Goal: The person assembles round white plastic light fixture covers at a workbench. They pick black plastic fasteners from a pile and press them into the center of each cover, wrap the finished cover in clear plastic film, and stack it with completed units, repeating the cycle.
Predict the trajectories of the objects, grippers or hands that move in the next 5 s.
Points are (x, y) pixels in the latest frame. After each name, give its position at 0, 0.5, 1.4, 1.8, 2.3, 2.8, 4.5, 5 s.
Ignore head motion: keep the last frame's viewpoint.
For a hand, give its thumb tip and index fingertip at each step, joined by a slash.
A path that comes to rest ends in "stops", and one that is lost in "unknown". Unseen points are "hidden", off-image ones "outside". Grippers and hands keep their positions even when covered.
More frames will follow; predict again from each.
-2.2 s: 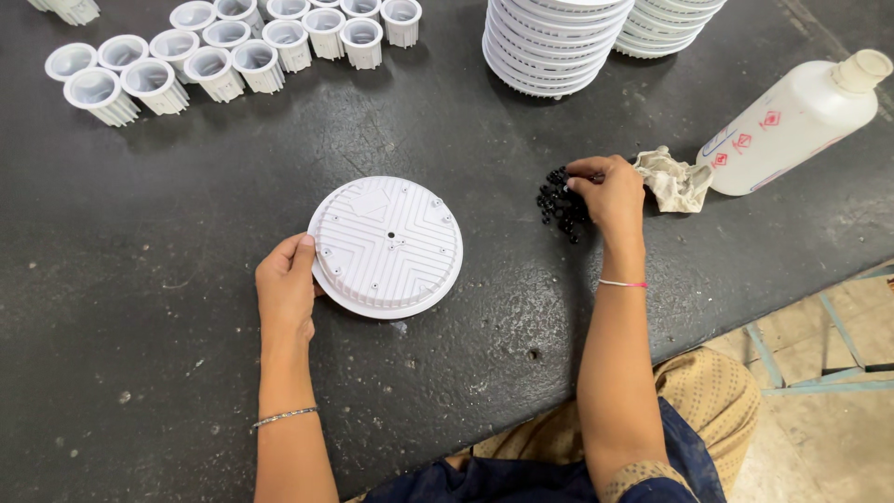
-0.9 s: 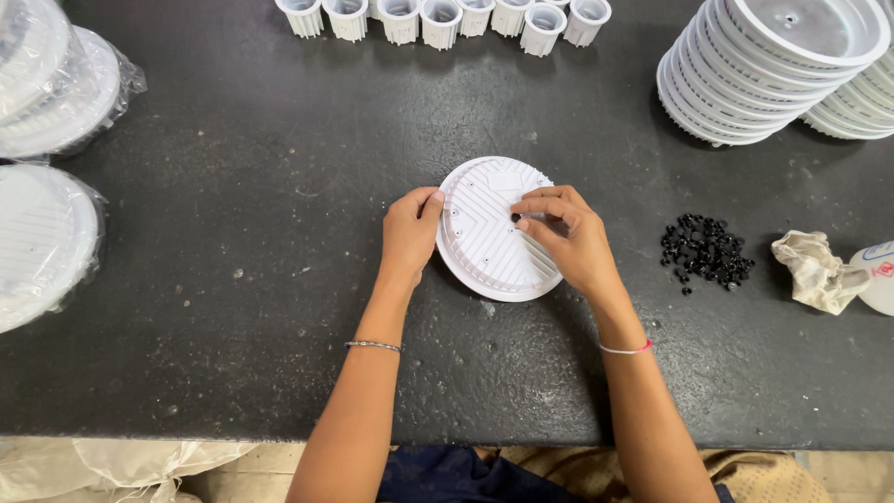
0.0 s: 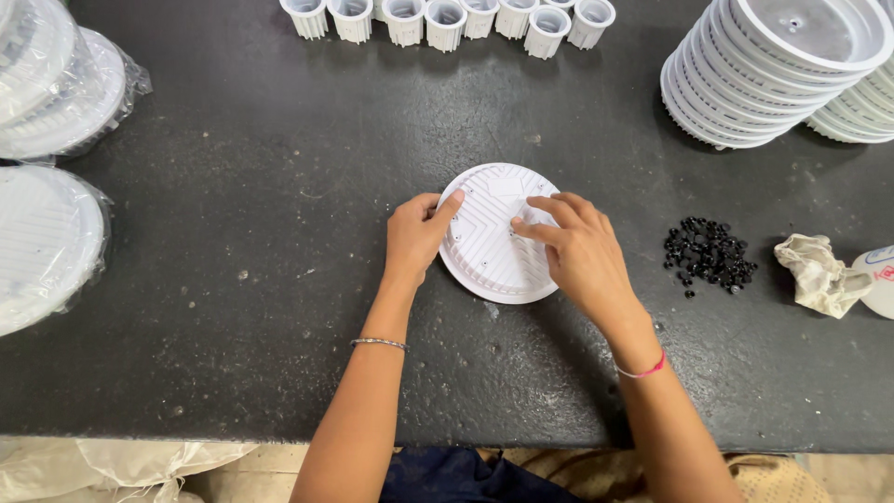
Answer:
round white plastic cover: (504, 233) (494, 237) outside outside outside stops
left hand: (461, 195)/(453, 205) (465, 211)/(455, 203) (428, 187)/(417, 141) (431, 176)/(427, 142) (432, 178)/(434, 157) (459, 198)/(440, 180) (146, 375)/(126, 369) outside
right hand: (550, 246)/(516, 227) (561, 261)/(515, 220) (796, 64)/(789, 39) (803, 30)/(788, 18) (726, 83)/(733, 30) (602, 197)/(599, 176) (579, 195)/(576, 189) unknown

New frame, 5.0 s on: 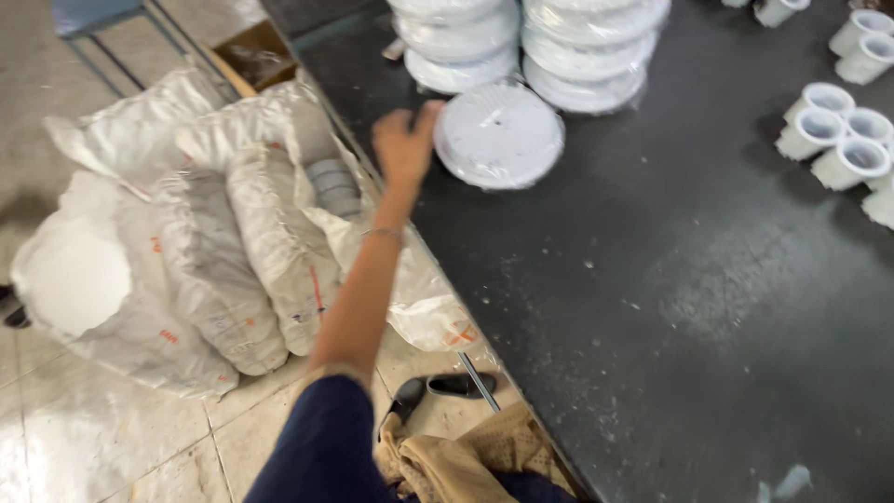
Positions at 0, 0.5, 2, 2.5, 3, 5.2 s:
round white plastic cover: (499, 134) (533, 159) (883, 500) (867, 454) (852, 411) outside
clear plastic wrap: (499, 136) (535, 161) (883, 500) (867, 454) (852, 411) outside
left hand: (441, 111)/(412, 119) (514, 150)/(472, 134) (817, 426)/(786, 349) unknown

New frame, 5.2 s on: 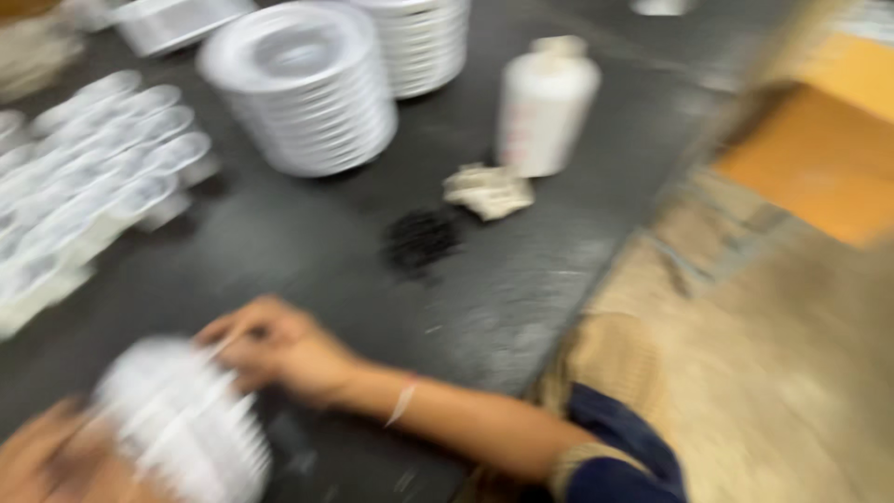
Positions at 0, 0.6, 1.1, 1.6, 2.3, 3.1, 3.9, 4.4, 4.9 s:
round white plastic cover: (179, 423) (165, 437) (174, 437) (194, 410) (204, 419) (274, 370) (262, 365) (276, 329) (274, 338)
round white plastic cover: hidden (209, 409) (242, 398) hidden hidden hidden hidden hidden hidden
clear plastic wrap: (182, 423) (176, 421) (184, 422) (200, 394) (205, 420) (304, 352) (250, 375) (141, 465) (165, 444)
left hand: (102, 399)/(83, 405) (118, 406)/(89, 392) (200, 394)/(188, 388) (82, 425)/(78, 426) (166, 376)/(162, 381) (169, 394)/(176, 398) (77, 440)/(98, 434) outside (140, 464)/(117, 465)
right hand: (235, 348)/(243, 344) (229, 388)/(201, 351) (247, 357)/(243, 351) (273, 304)/(269, 310) (241, 401)/(237, 379) (343, 298)/(331, 298) (310, 287)/(320, 292) (332, 262)/(344, 275) (330, 272)/(342, 284)

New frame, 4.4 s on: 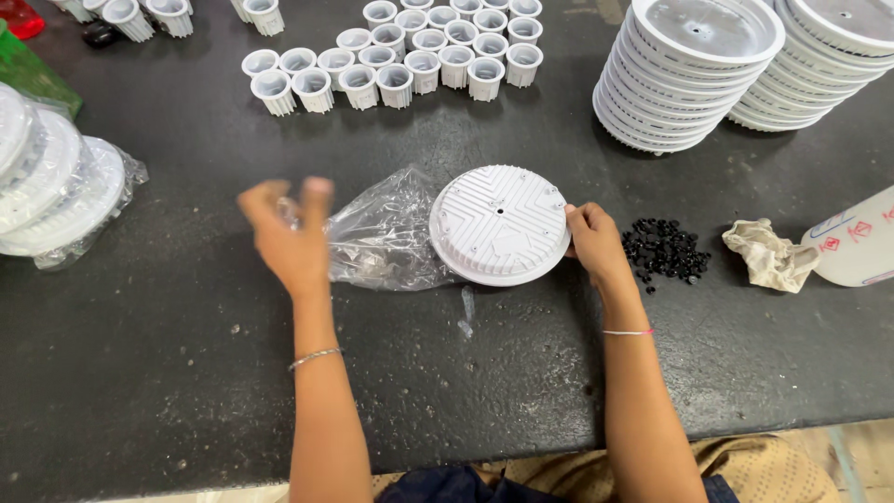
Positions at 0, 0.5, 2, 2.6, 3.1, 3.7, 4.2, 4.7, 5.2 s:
round white plastic cover: (500, 222) (494, 228) (474, 228) (474, 229) (472, 234) stops
clear plastic wrap: (380, 238) (387, 238) (376, 266) (391, 284) (396, 290) stops
left hand: (319, 194)/(286, 197) (370, 237)/(359, 227) (385, 226)/(381, 216) (402, 234)/(405, 226) (410, 245)/(405, 215) stops
right hand: (570, 207)/(566, 223) (562, 213)/(559, 229) (631, 223)/(636, 213) (608, 223)/(612, 213) (608, 224)/(615, 213) (488, 221)/(482, 205) (470, 226)/(465, 211) (474, 226)/(466, 209) (480, 230)/(465, 214)

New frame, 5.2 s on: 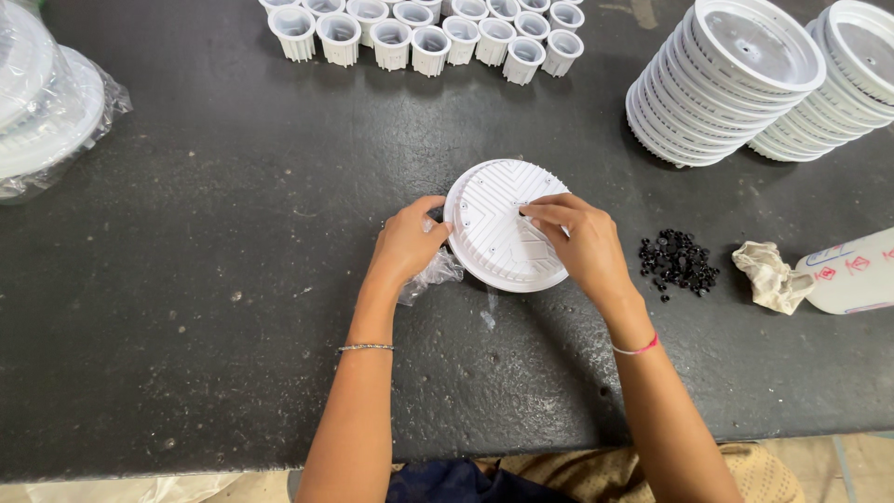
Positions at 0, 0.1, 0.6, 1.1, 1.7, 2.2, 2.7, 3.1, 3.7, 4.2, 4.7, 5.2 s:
round white plastic cover: (510, 224) (510, 223) (513, 221) (546, 228) (569, 203) (549, 198) (546, 203) (544, 203) (546, 205) (551, 208) (554, 214) (469, 146)
clear plastic wrap: (433, 274) (433, 274) (433, 273) (450, 277) (486, 291) (483, 262) (469, 262) (460, 265) (451, 256) (453, 262) (452, 276) (403, 239)
small black plastic fastener: (522, 211) (522, 210) (522, 210) (553, 216) (579, 202) (544, 200) (544, 203) (543, 203) (543, 206) (549, 209) (552, 215) (470, 150)
left hand: (448, 226)/(441, 202) (448, 225)/(441, 201) (448, 223)/(442, 196) (443, 237)/(473, 211) (506, 243)/(507, 194) (469, 180)/(460, 146) (458, 181)/(457, 141) (451, 181)/(469, 163) (446, 178)/(481, 163) (459, 182)/(483, 164) (473, 206)/(489, 200) (392, 173)/(408, 177)
right hand: (539, 225)/(526, 207) (543, 228)/(524, 210) (574, 236)/(528, 217) (628, 220)/(611, 210) (659, 198)/(618, 190) (645, 161)/(607, 134) (648, 165)/(595, 140) (672, 169)/(598, 142) (658, 174)/(590, 147) (679, 173)/(605, 140) (689, 174)/(611, 141) (501, 228)/(499, 194)

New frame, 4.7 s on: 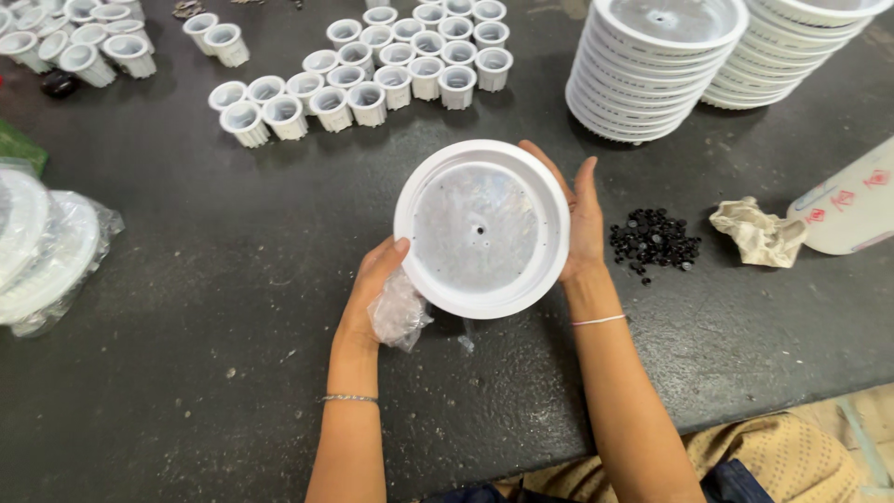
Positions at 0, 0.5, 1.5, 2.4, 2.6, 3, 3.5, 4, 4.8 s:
round white plastic cover: (482, 229) (384, 188) outside outside outside outside outside hidden hidden
round white plastic cover: (456, 271) (456, 271) (456, 271) (456, 271) (438, 252) (494, 188) (500, 239) (490, 269) (495, 268)
clear plastic wrap: (400, 312) (357, 286) (349, 276) (363, 272) (357, 265) (377, 269) (428, 302) (423, 316) (427, 318)
small black plastic fastener: (481, 231) (390, 191) hidden hidden hidden hidden hidden hidden hidden
left hand: (399, 242)/(423, 231) (329, 229)/(349, 228) (309, 223)/(326, 206) (330, 223)/(329, 220) (322, 225)/(311, 234) (363, 226)/(336, 214) (407, 228)/(434, 225) (417, 247)/(433, 248) (423, 248)/(438, 246)
right hand: (596, 159)/(521, 146) (430, 257)/(417, 226) (669, 31)/(659, 14) (530, 161)/(521, 135) (434, 314)/(423, 257) (535, 197)/(536, 195) (568, 199)/(538, 203) (624, 205)/(627, 196) (631, 226)/(635, 214)

